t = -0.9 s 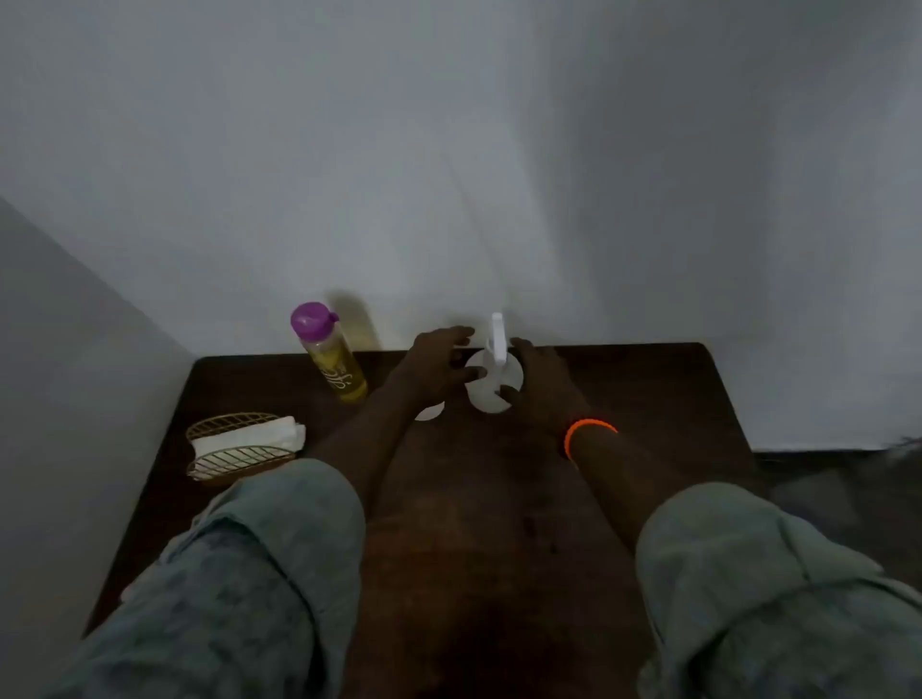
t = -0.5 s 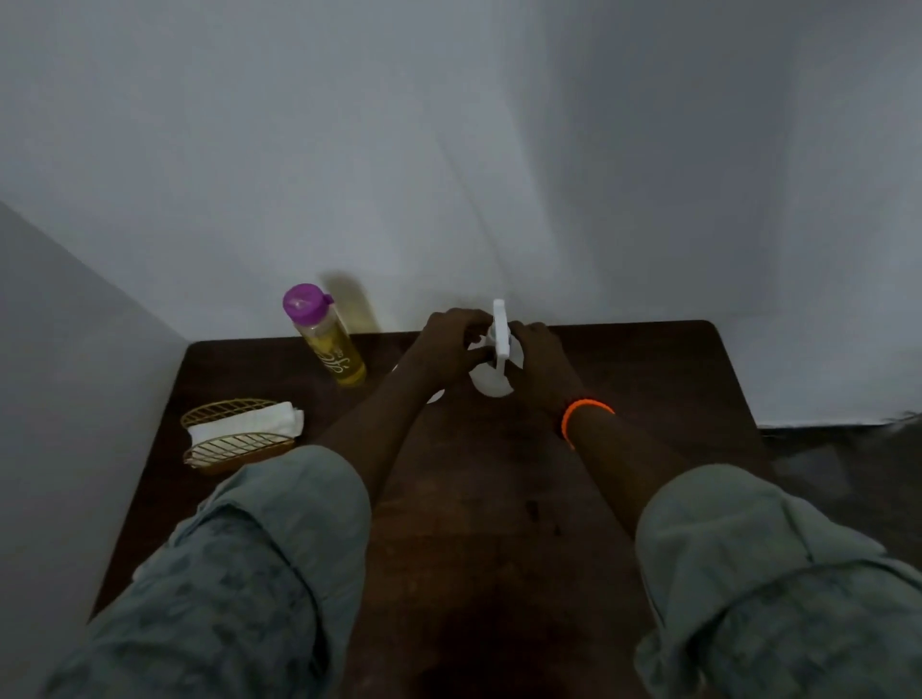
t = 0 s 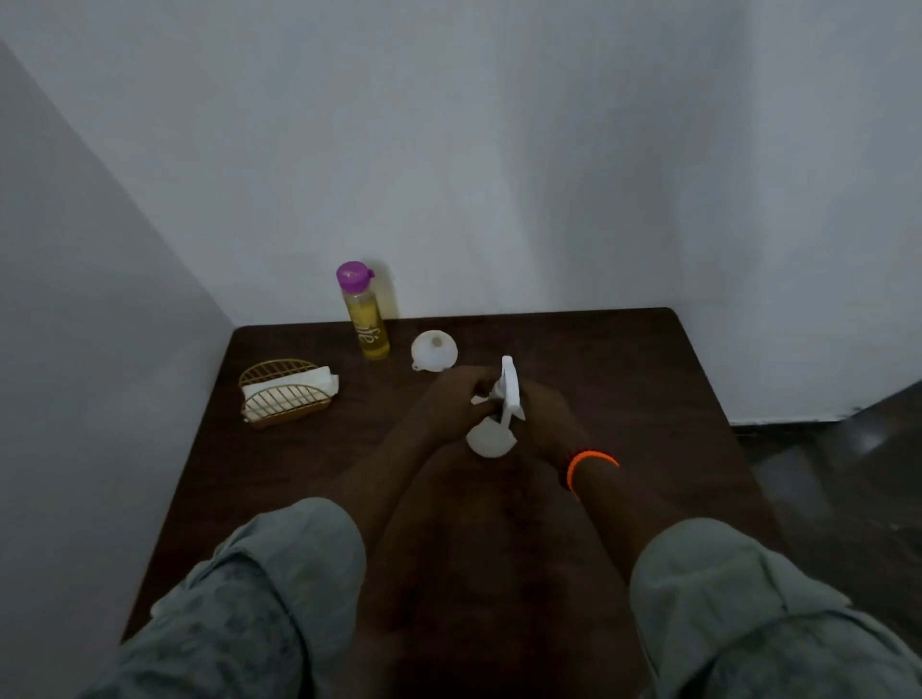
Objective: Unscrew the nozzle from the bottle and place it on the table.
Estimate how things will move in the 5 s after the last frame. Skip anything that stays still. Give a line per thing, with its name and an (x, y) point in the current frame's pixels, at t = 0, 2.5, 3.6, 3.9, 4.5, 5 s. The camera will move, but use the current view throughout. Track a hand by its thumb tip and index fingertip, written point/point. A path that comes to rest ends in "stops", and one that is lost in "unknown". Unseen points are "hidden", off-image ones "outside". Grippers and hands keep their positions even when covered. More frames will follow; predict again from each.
translucent white spray bottle body: (491, 431) (495, 490) (493, 482) stops
white spray nozzle with tube: (509, 388) (499, 452) (551, 671) (536, 662) (323, 491) (337, 489)
left hand: (500, 401)/(500, 391) (486, 477)/(482, 447) (549, 687)/(579, 644) (510, 617)/(539, 606) (340, 497)/(341, 531) (355, 506)/(355, 515)
right hand: (505, 413)/(502, 388) (500, 479)/(509, 476) (484, 479)/(503, 471) (487, 481)/(511, 482) (487, 480)/(515, 481) (480, 479)/(509, 470)

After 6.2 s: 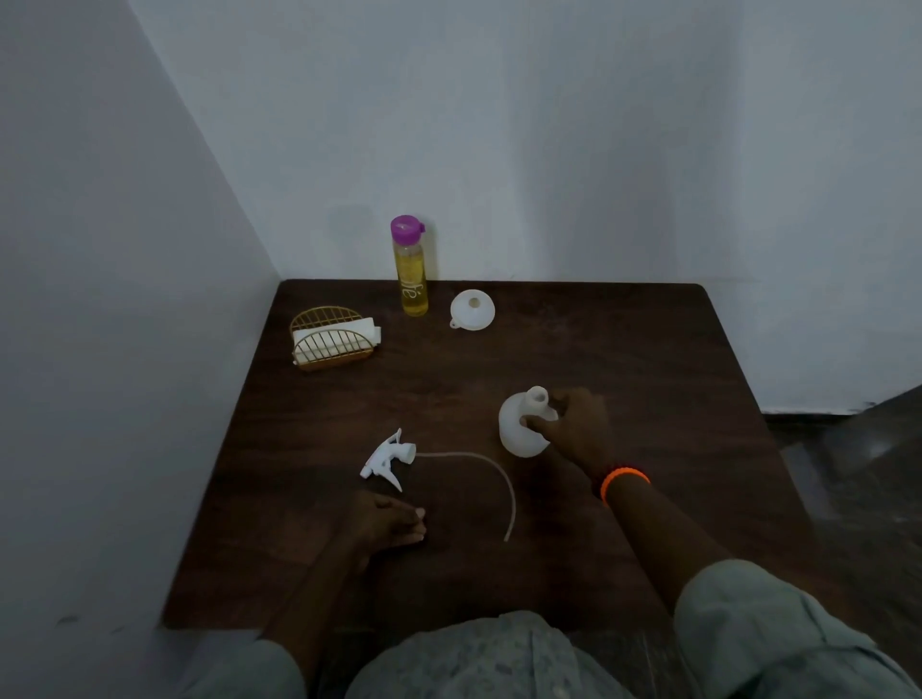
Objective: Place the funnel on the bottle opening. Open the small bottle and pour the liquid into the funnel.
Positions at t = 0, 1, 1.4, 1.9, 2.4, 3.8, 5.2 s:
white plastic funnel: (473, 310) (473, 310) (482, 314) (537, 327) (553, 366) (540, 380) (540, 380)
slim clear bottle with lettering: (412, 277) (412, 277) (412, 277) (412, 277) (412, 277) (412, 277) (452, 266)
purple bottle cap: (408, 229) (408, 229) (408, 229) (408, 229) (408, 229) (408, 229) (447, 194)
left hand: (420, 518)/(419, 520) (465, 326)/(459, 312) (470, 322)/(465, 310) (502, 321)/(508, 307) (518, 357)/(524, 346) (426, 301)/(415, 300) (470, 204)/(448, 180)
right hand: (519, 425)/(537, 412) (507, 320)/(512, 297) (503, 312)/(497, 305) (571, 315)/(563, 320) (587, 353)/(577, 359) (518, 292)/(523, 302) (443, 248)/(444, 227)

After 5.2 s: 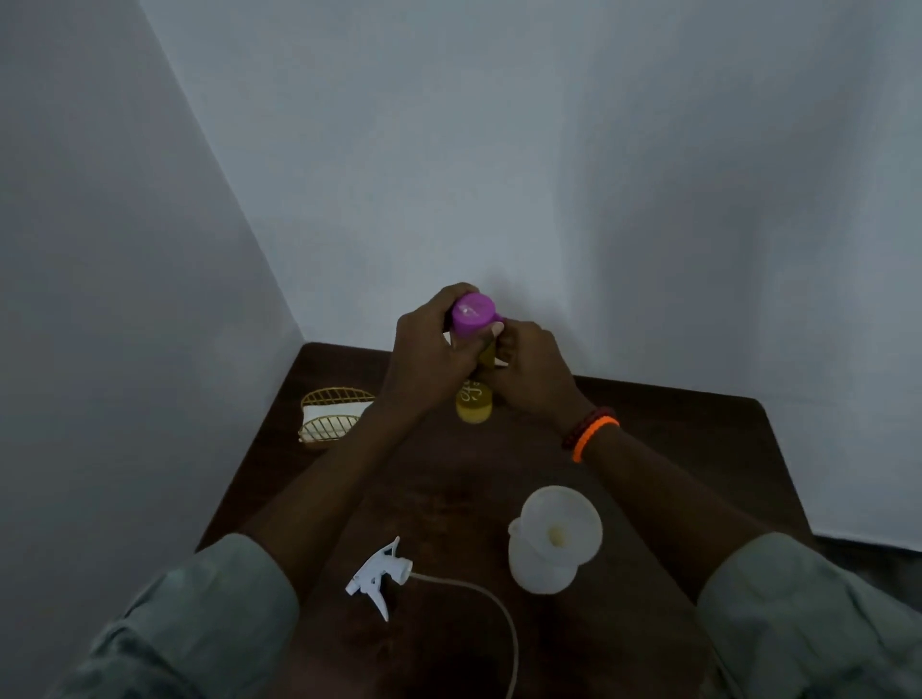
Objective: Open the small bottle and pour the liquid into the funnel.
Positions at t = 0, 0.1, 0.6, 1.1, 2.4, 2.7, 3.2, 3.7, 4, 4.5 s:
slim clear bottle with lettering: (474, 378) (474, 383) (485, 392) (502, 404) (508, 424) (499, 431) (512, 416) (525, 424) (537, 425) (587, 422)
purple bottle cap: (474, 313) (475, 315) (487, 316) (509, 327) (518, 352) (504, 358) (453, 344) (446, 484) (446, 492) (444, 497)
left hand: (498, 326)/(478, 295) (501, 325)/(481, 297) (479, 335)/(451, 302) (497, 349)/(478, 299) (510, 375)/(496, 323) (520, 381)/(501, 314) (477, 362)/(456, 313) (457, 501)/(442, 461) (457, 509)/(440, 471) (497, 479)/(494, 505)
right hand: (464, 364)/(469, 337) (464, 366)/(469, 341) (463, 364)/(486, 346) (477, 381)/(502, 352) (488, 409)/(503, 374) (479, 416)/(496, 383) (489, 419)/(505, 384) (506, 429)/(519, 397) (519, 431)/(534, 397) (565, 431)/(587, 398)

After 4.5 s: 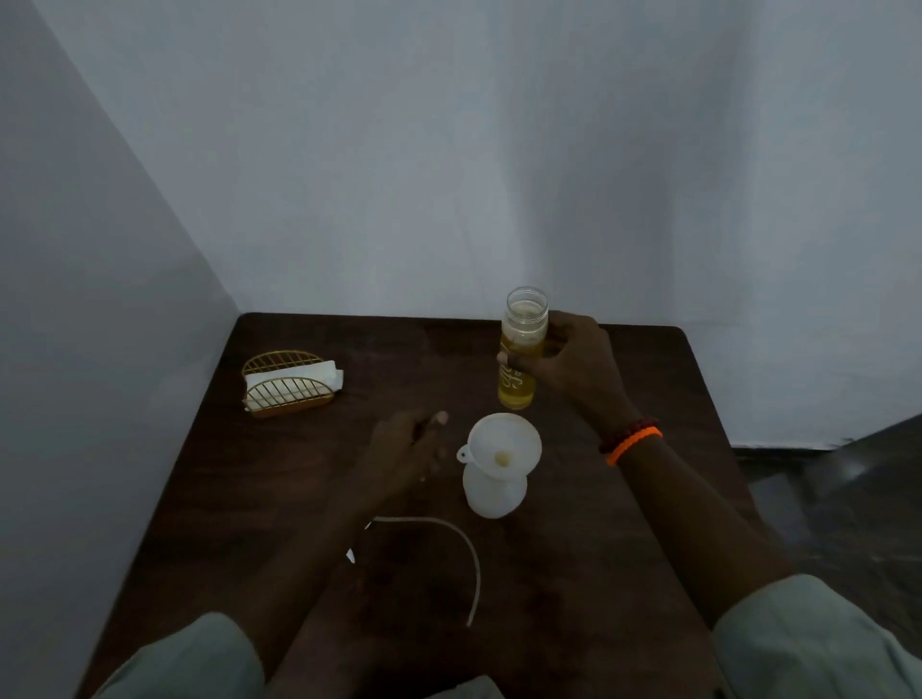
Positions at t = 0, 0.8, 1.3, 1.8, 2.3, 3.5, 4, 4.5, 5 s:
slim clear bottle with lettering: (521, 349) (571, 410) (573, 411) (573, 407) (574, 405) (586, 394) (588, 393) stops
left hand: (444, 413)/(443, 439) (476, 437)/(485, 437) stops
right hand: (501, 358)/(520, 327) (552, 431)/(559, 371) (555, 438)/(548, 375) (563, 437)/(543, 374) (565, 434)/(541, 373) (571, 428)/(549, 373) (576, 428)/(551, 374) stops

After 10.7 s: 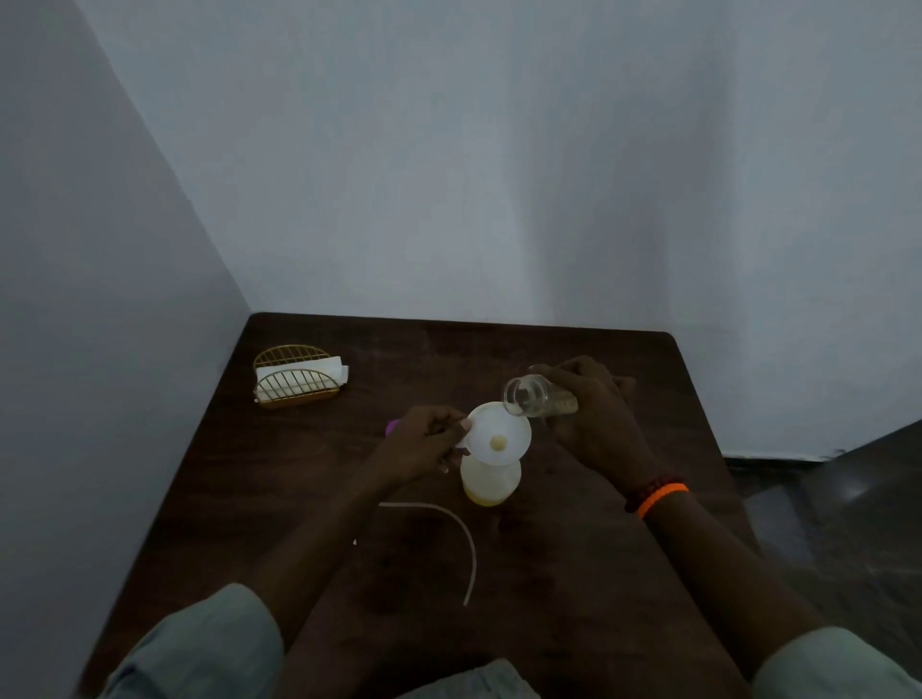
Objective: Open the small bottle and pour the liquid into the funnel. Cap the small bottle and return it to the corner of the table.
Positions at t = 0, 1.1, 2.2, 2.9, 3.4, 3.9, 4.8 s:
slim clear bottle with lettering: (562, 393) (543, 379) (542, 379) (545, 381) (549, 375) (558, 374) (544, 346)
purple bottle cap: (392, 428) (405, 430) (548, 333) (552, 321) (554, 323) (562, 320) (524, 312)
left hand: (466, 421)/(474, 426) (415, 443)/(399, 409) (543, 359)/(557, 312) (583, 339)/(575, 295) (577, 341)/(558, 294) (567, 343)/(554, 289) (552, 316)/(499, 288)
right hand: (544, 412)/(535, 367) (526, 393)/(536, 353) (524, 380)/(536, 350) (524, 380)/(534, 354) (528, 373)/(538, 345) (535, 368)/(546, 332) (517, 352)/(533, 316)

